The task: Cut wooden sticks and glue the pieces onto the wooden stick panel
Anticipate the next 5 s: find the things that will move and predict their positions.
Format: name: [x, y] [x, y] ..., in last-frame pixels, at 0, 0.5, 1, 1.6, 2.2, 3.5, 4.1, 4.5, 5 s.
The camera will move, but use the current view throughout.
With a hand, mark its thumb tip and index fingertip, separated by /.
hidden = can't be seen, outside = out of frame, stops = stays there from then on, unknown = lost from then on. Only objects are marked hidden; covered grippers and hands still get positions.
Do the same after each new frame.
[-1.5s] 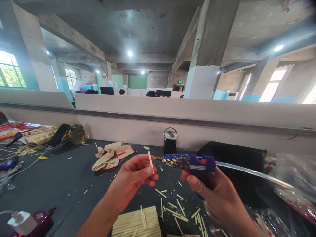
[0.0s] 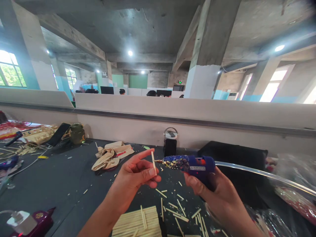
blue hot glue gun: [194, 165] [194, 166] [193, 167] [193, 168] [192, 168] [191, 171] [222, 182] [223, 183] [229, 192]
short wooden stick: [154, 163] [153, 162] [152, 161] [151, 160] [150, 159] [147, 158] [136, 152] [136, 156] [163, 177]
left hand: [156, 170]/[154, 151] [156, 170]/[153, 151] [154, 168]/[152, 150] [154, 167]/[150, 149] [152, 166]/[149, 148] [150, 162]/[147, 148] [140, 160]/[138, 156] [138, 162]/[138, 154] [164, 184]/[165, 177]
right hand: [187, 174]/[189, 173] [186, 176]/[187, 172] [186, 174]/[186, 169] [186, 175]/[186, 170] [186, 176]/[185, 169] [186, 179]/[185, 172] [217, 188]/[222, 192] [222, 184]/[231, 194] [180, 162]/[175, 168]

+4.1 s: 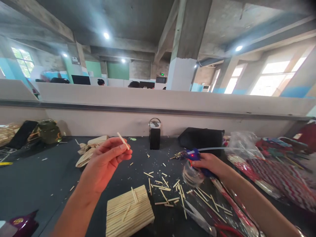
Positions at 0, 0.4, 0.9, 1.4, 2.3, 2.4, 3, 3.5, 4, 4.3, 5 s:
short wooden stick: [123, 141] [124, 143] [149, 157] [158, 164] [146, 166] [139, 158] [129, 150] [142, 156] [144, 157] stops
short wooden stick: [126, 213] [126, 213] [126, 213] [126, 213] [126, 213] [126, 213] [139, 186] [150, 160] [148, 159] stops
left hand: [128, 146]/[126, 143] [126, 148]/[126, 141] [150, 162]/[151, 158] [158, 165]/[160, 165] [147, 157]/[147, 162] [140, 152]/[141, 156] [127, 144]/[129, 144] [141, 150]/[143, 155] [144, 152]/[145, 155] stops
right hand: [190, 161]/[193, 163] [194, 159]/[200, 165] [162, 144]/[158, 150] [159, 149]/[158, 156] [149, 152]/[145, 154] [146, 157]/[142, 159] [128, 215]/[129, 215] [150, 155]/[153, 162] [147, 156]/[150, 163] stops

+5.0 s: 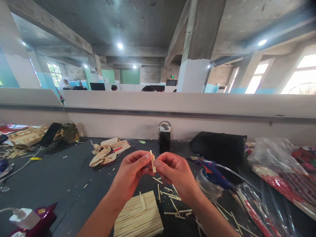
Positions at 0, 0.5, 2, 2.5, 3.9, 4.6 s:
short wooden stick: [152, 161] [152, 161] [150, 155] [148, 157] [148, 158] [150, 156]
short wooden stick: [154, 163] [154, 163] [153, 156] [150, 158] [150, 159] [152, 157]
left hand: [153, 156]/[153, 160] [153, 156]/[153, 158] [147, 152]/[150, 149] [150, 155]/[150, 156] [150, 154]/[150, 158] [149, 153]/[152, 159]
right hand: [153, 160]/[157, 168] [153, 160]/[157, 168] [153, 163]/[153, 168] [151, 165]/[153, 172] [151, 167]/[151, 169] [152, 164]/[153, 167]

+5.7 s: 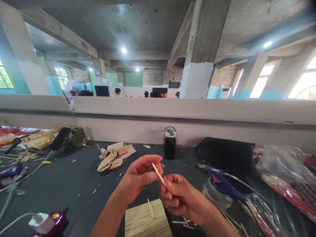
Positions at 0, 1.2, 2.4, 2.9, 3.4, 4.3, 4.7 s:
short wooden stick: [159, 174] [162, 169] [160, 173] [166, 181] [167, 183] [166, 195] [180, 215]
short wooden stick: [159, 175] [162, 169] [161, 175] [168, 181] [168, 183] [167, 196] [183, 217]
left hand: [156, 175]/[161, 162] [164, 168]/[163, 170] [156, 161]/[157, 167] [161, 167]/[163, 173] [165, 171]/[165, 177] [162, 181]/[161, 188] [161, 205]/[157, 215]
right hand: [165, 182]/[164, 192] [170, 177]/[168, 180] [174, 173]/[172, 177] [176, 168]/[180, 184] [169, 177]/[167, 183] [173, 202]/[169, 199] [182, 233]/outside

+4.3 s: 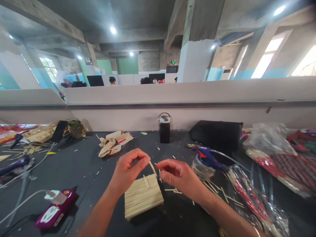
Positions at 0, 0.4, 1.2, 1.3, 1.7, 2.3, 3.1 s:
short wooden stick: [153, 168] [164, 182] [167, 235] [166, 233] [165, 221] [165, 218] [158, 212]
short wooden stick: [154, 169] [166, 183] [169, 236] [168, 234] [168, 223] [166, 220] [158, 212]
left hand: [149, 158]/[149, 163] [148, 175]/[146, 183] [170, 227]/outside [168, 223]/outside [170, 218]/outside [168, 216]/[166, 234] [161, 220]/[155, 226]
right hand: [158, 173]/[157, 172] [165, 193]/[167, 203] outside outside [174, 235]/[171, 235] [173, 230]/[170, 233] [159, 214]/[160, 217]

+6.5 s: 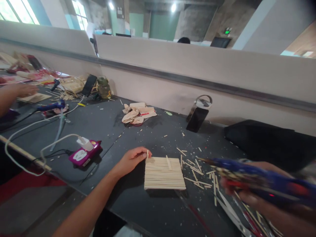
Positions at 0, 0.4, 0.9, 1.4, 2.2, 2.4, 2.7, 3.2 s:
blue hot glue gun: [269, 182] [187, 165] [175, 161] [169, 161] [220, 165] [277, 171] [272, 172] [285, 175]
short wooden stick: [148, 154] [148, 156] [144, 144] [141, 135] [143, 134] [146, 136] [147, 137] [146, 135]
short wooden stick: [148, 154] [149, 156] [144, 144] [142, 135] [144, 135] [147, 136] [148, 138] [147, 135]
left hand: [148, 154]/[151, 158] [149, 156]/[151, 160] [146, 144]/[148, 145] [144, 135]/[145, 136] [148, 139]/[148, 137] [148, 140]/[148, 136] [150, 142]/[149, 138] [150, 138]/[150, 137]
right hand: [221, 188]/[227, 170] [179, 168]/[179, 173] [168, 164]/[168, 169] [165, 164]/[168, 174] [221, 161]/[221, 167] [265, 167]/[265, 171] [266, 163]/[267, 174] [296, 188]/[289, 180]

